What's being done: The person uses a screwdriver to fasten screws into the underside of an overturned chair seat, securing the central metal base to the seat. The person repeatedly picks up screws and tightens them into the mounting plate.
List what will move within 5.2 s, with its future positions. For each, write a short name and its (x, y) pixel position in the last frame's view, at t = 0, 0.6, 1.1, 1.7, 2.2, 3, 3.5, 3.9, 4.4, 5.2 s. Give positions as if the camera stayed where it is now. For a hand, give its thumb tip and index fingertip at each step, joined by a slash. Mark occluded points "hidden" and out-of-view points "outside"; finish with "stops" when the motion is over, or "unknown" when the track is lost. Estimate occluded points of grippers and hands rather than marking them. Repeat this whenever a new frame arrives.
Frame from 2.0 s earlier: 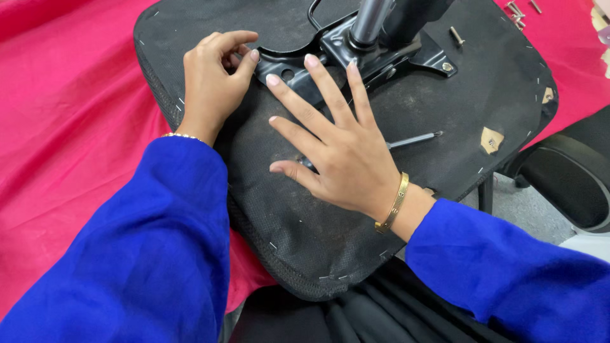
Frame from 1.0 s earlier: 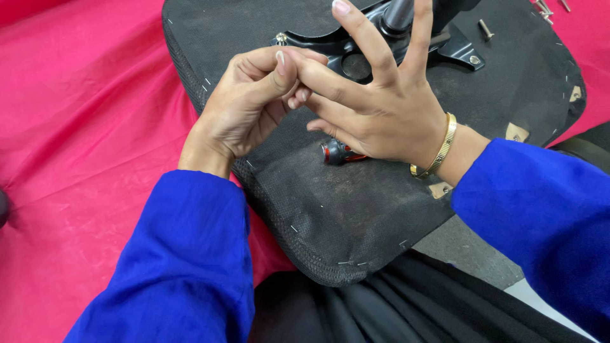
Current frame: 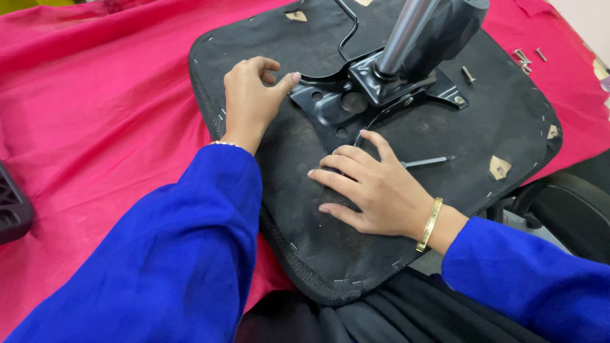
red and black screwdriver: (404, 165) (404, 165) (404, 165) (404, 165) (385, 166) (368, 132) (327, 75) (342, 30) (328, 31) (296, 25)
left hand: (295, 76)/(275, 66) (298, 83)/(298, 77) (299, 79)/(295, 76) (297, 83)/(292, 79) (299, 82)/(283, 80) (293, 90)/(291, 83) (286, 94)/(286, 82) (303, 103)/(290, 81) (299, 92)/(296, 85) (299, 94)/(298, 83)
right hand: (324, 211)/(313, 175) (327, 199)/(319, 178) (326, 200)/(320, 180) (326, 200)/(321, 182) (324, 198)/(315, 176) (373, 96)/(357, 60) (354, 19)/(359, 9) outside outside outside

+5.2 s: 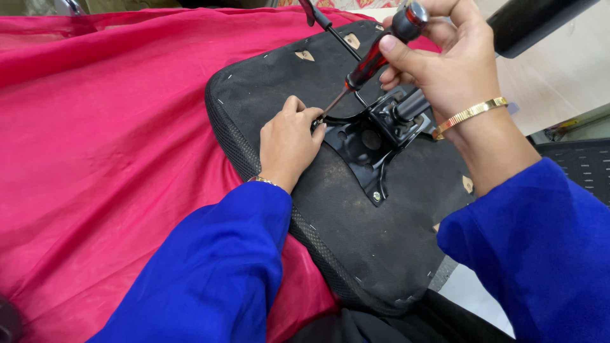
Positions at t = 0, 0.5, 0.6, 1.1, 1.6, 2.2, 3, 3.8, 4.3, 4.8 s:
red and black screwdriver: (367, 69) (374, 67) (376, 68) (488, 133) (507, 110) (492, 114) (404, 60) (369, 63) (371, 67) (364, 63)
right hand: (387, 40)/(413, 8) (395, 37)/(433, 11) (400, 39)/(437, 16) (528, 60)/(563, 55) (549, 7)/(548, 15) (539, 12)/(576, 12) (438, 18)/outside (377, 33)/(405, 0) (398, 28)/outside (385, 27)/(397, 2)

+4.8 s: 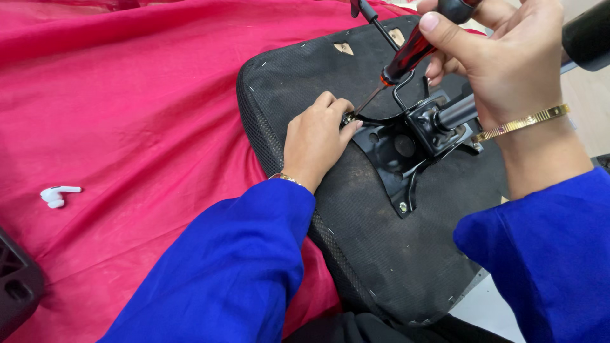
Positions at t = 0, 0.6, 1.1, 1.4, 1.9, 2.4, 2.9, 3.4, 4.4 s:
red and black screwdriver: (404, 59) (415, 60) (448, 67) (451, 77) (445, 78) (419, 73) (411, 72) (418, 74) (466, 78)
silver screw: (350, 118) (351, 121) (364, 128) stops
left hand: (360, 123)/(349, 114) (358, 124)/(351, 117) (344, 130)/(356, 115) (329, 112)/(333, 100) (448, 107)/(446, 37) (428, 85)/(427, 37) (419, 81)/(416, 39) (426, 84)/(423, 37) (349, 132)/(341, 94)
right hand: (434, 22)/outside (447, 25)/outside (472, 52)/outside (464, 51)/(514, 22) (457, 54)/(500, 25) (502, 35)/outside outside outside (479, 65)/(497, 11)

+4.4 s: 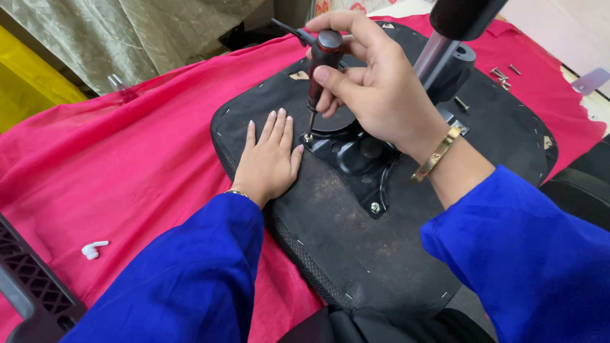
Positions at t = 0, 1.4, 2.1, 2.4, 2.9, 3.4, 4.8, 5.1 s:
red and black screwdriver: (318, 88) (326, 79) (317, 78) (318, 86) (317, 76) (324, 82) (330, 94) (322, 91)
left hand: (300, 149)/(286, 118) (349, 80)/(338, 67) (338, 81)/(332, 72) (330, 127)/(305, 93) (321, 164)/(281, 115) (323, 158)/(287, 120) (303, 147)/(289, 122) (302, 147)/(288, 122)
right hand: (319, 76)/(317, 29) (204, 266)/(184, 205) (335, 44)/outside (309, 52)/(319, 27) (317, 52)/(308, 18) (322, 59)/(323, 18) (323, 76)/(339, 47) (332, 67)/(323, 38)

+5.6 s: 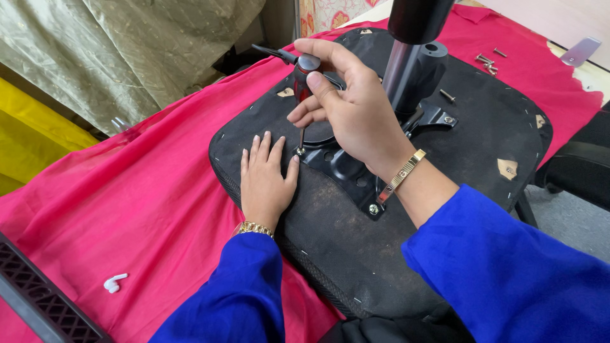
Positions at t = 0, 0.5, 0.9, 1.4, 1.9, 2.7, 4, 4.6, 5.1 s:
red and black screwdriver: (304, 101) (308, 100) (308, 107) (304, 101) (279, 102) (295, 102) (308, 103) (308, 109) (303, 114)
left hand: (296, 158)/(280, 137) (299, 158)/(281, 136) (330, 123)/(292, 73) (316, 103)/(295, 78) (275, 101)/(254, 64) (294, 78)/(276, 46) (333, 193)/(292, 139) stops
right hand: (309, 79)/(300, 53) (313, 81)/(304, 48) (294, 88)/(319, 62) (323, 121)/(331, 75) (321, 200)/(320, 181) (339, 136)/(329, 112) (316, 83)/(310, 52) (306, 86)/(321, 53) (304, 91)/(308, 64)

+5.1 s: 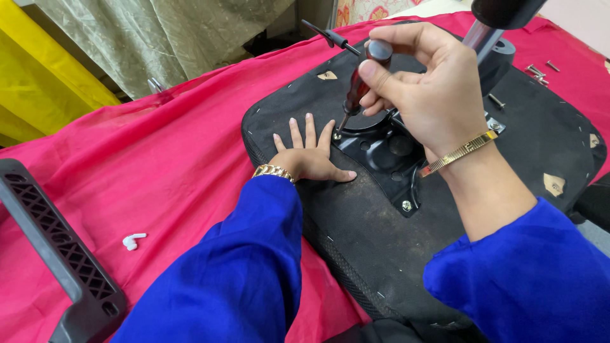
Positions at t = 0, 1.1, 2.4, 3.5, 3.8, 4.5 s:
red and black screwdriver: (358, 90) (359, 89) (361, 80) (358, 76) (358, 83) (349, 80)
left hand: (358, 182)/(328, 121) (361, 179)/(331, 122) (360, 175)/(340, 119) (360, 175)/(336, 129) (359, 176)/(337, 129) (355, 77)/(342, 35)
right hand: (367, 63)/(375, 35) (361, 72)/(381, 35) (366, 53)/(384, 14) (369, 44)/(371, 5) (358, 52)/(381, 22) (330, 63)/(362, 27)

